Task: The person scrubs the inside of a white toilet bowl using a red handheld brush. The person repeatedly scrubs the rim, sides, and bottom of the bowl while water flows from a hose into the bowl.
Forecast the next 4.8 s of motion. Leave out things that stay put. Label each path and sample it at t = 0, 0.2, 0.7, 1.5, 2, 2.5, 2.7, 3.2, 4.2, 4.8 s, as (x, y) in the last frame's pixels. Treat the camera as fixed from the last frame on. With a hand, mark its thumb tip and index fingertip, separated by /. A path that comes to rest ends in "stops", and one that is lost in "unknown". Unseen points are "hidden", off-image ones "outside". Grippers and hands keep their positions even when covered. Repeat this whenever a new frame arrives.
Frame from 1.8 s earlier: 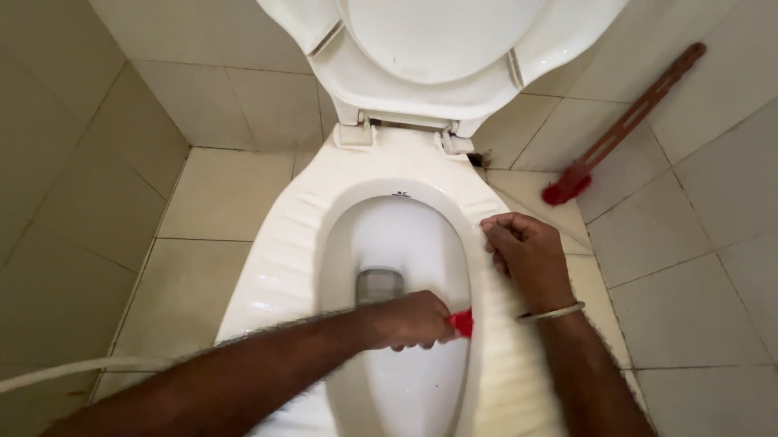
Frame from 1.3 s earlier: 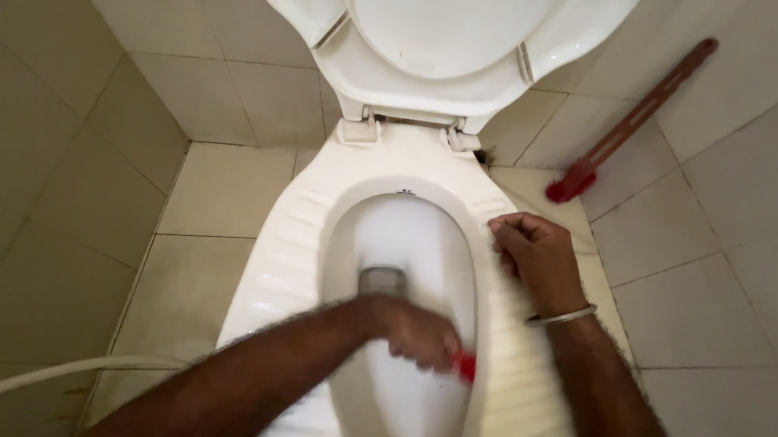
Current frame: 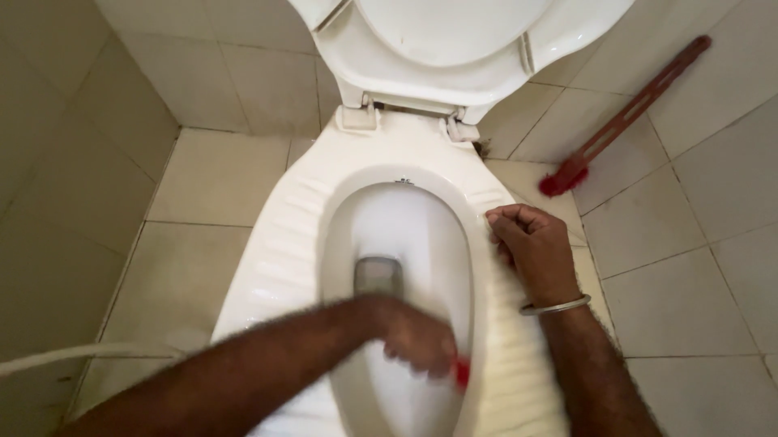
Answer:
small red handheld scrub brush: (452, 365) (448, 324) (446, 359) (423, 235) (424, 234) (424, 249) (434, 328) (425, 280) (446, 372) (451, 364)
left hand: (442, 379)/(432, 382) (445, 346)/(436, 351) (448, 365)/(425, 365) (444, 214)/(444, 224) (443, 213)/(441, 228) (456, 238)/(451, 248) (444, 330)/(436, 333) (451, 286)/(459, 285) (430, 379)/(441, 384) (438, 369)/(441, 375)

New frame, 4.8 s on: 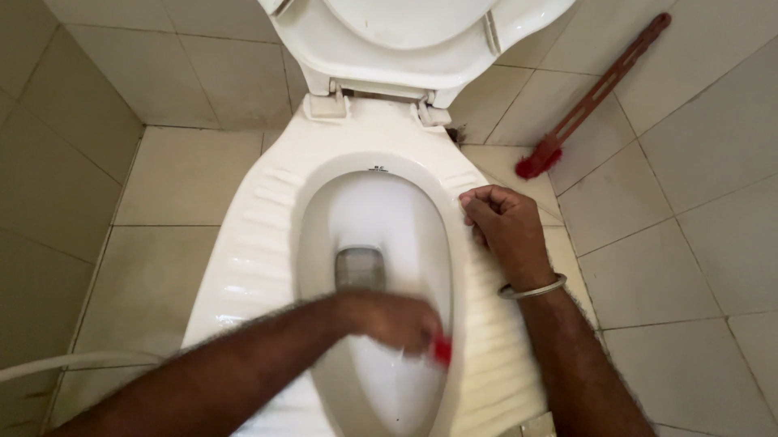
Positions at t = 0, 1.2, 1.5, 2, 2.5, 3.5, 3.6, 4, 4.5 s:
small red handheld scrub brush: (432, 346) (426, 371) (421, 391) (432, 309) (429, 350) (412, 264) (411, 239) (406, 245) (398, 237)
left hand: (419, 352)/(422, 358) (412, 381)/(418, 387) (401, 389)/(409, 398) (432, 327)/(432, 332) (411, 356)/(425, 363) (438, 237)/(437, 246) (421, 207)/(421, 214) (435, 226)/(433, 233) (419, 211)/(420, 217)

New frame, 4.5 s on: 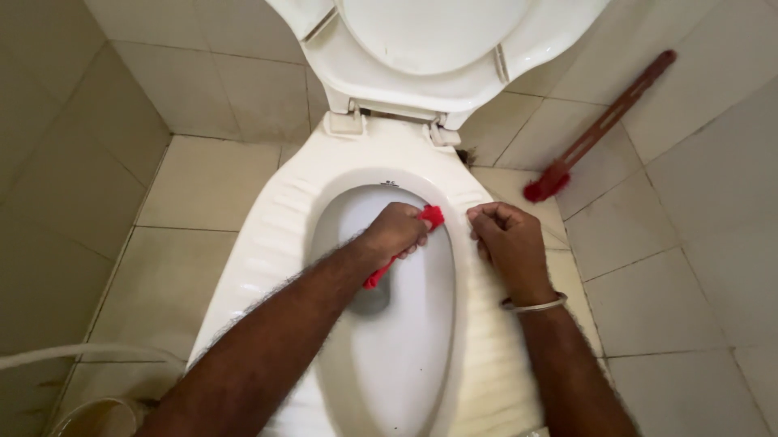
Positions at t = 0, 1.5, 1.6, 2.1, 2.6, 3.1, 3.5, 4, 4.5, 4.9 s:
small red handheld scrub brush: (404, 248) (350, 242) (360, 229) (349, 251) (354, 291) (364, 341) (373, 378) outside (442, 383) (444, 391)
left hand: (425, 223)/(426, 229) (280, 250)/(287, 241) (279, 249)/(286, 242) (281, 247)/(280, 243) (281, 248)/(280, 246) (284, 251)/(281, 251) (288, 254)/(284, 254) (288, 260)/(286, 258) stops
right hand: (472, 214)/(468, 218) (350, 260)/(346, 258) (351, 240)/(355, 244) (350, 255)/(351, 269) (360, 299)/(370, 310) (374, 355)/(380, 357) (388, 394)/(387, 393) outside/(406, 436) (447, 360)/(462, 360) (451, 363)/(468, 362)

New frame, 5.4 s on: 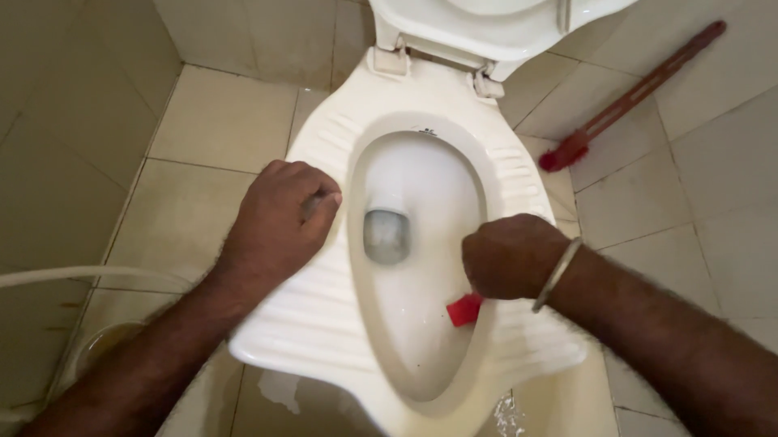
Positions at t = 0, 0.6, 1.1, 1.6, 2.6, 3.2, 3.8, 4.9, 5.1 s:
small red handheld scrub brush: (472, 301) (459, 331) (473, 281) (469, 180) (445, 157) (414, 161) (427, 170) (388, 249) (386, 221)
right hand: (477, 292)/(490, 288) (466, 315)/(476, 301) (471, 317)/(473, 318) (474, 214)/(477, 217) (447, 175)/(452, 182) (427, 177)/(432, 177) (443, 191)/(446, 183) (394, 256)/(400, 262) (387, 234)/(395, 242)

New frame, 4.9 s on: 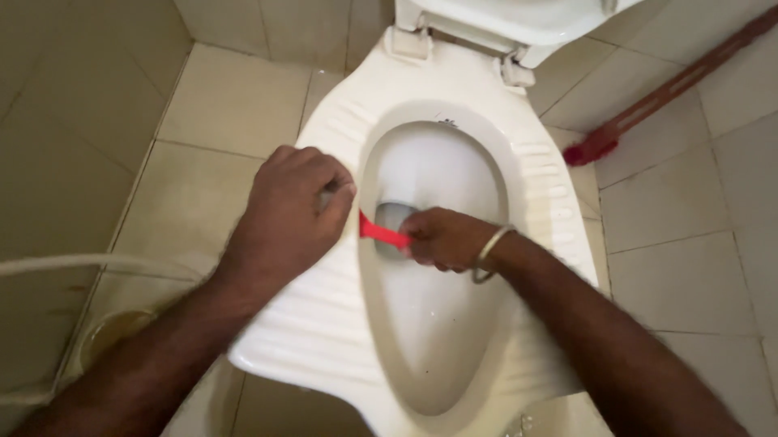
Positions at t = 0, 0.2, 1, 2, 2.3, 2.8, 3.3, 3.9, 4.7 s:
small red handheld scrub brush: (402, 240) (401, 210) (422, 295) (435, 332) (415, 276) (430, 341) (467, 367) (448, 373) hidden
right hand: (409, 248)/(414, 254) (402, 225)/(410, 232) (434, 301)/(431, 296) (440, 331)/(436, 331) (422, 287)/(422, 289) (449, 337)/(428, 333) (473, 358)/(485, 358) (458, 365)/(467, 367) (501, 281)/(508, 283)

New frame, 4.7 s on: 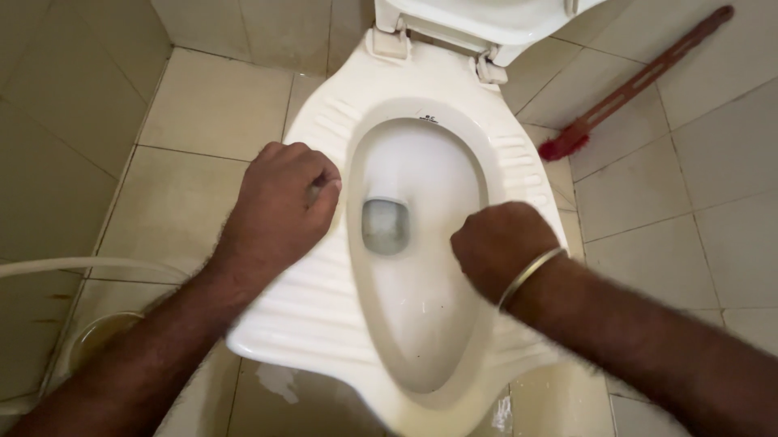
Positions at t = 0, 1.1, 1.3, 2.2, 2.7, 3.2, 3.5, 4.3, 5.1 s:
small red handheld scrub brush: hidden (461, 142) (447, 133) (436, 140) (429, 140) (415, 141) (407, 150) (394, 234) (390, 253)
right hand: (483, 265)/(489, 267) (471, 162)/(475, 159) (458, 152)/(461, 152) (440, 158)/(449, 155) (427, 155)/(438, 149) (416, 153)/(422, 147) (408, 156)/(407, 171) (384, 215)/(390, 241) (375, 232)/(379, 255)

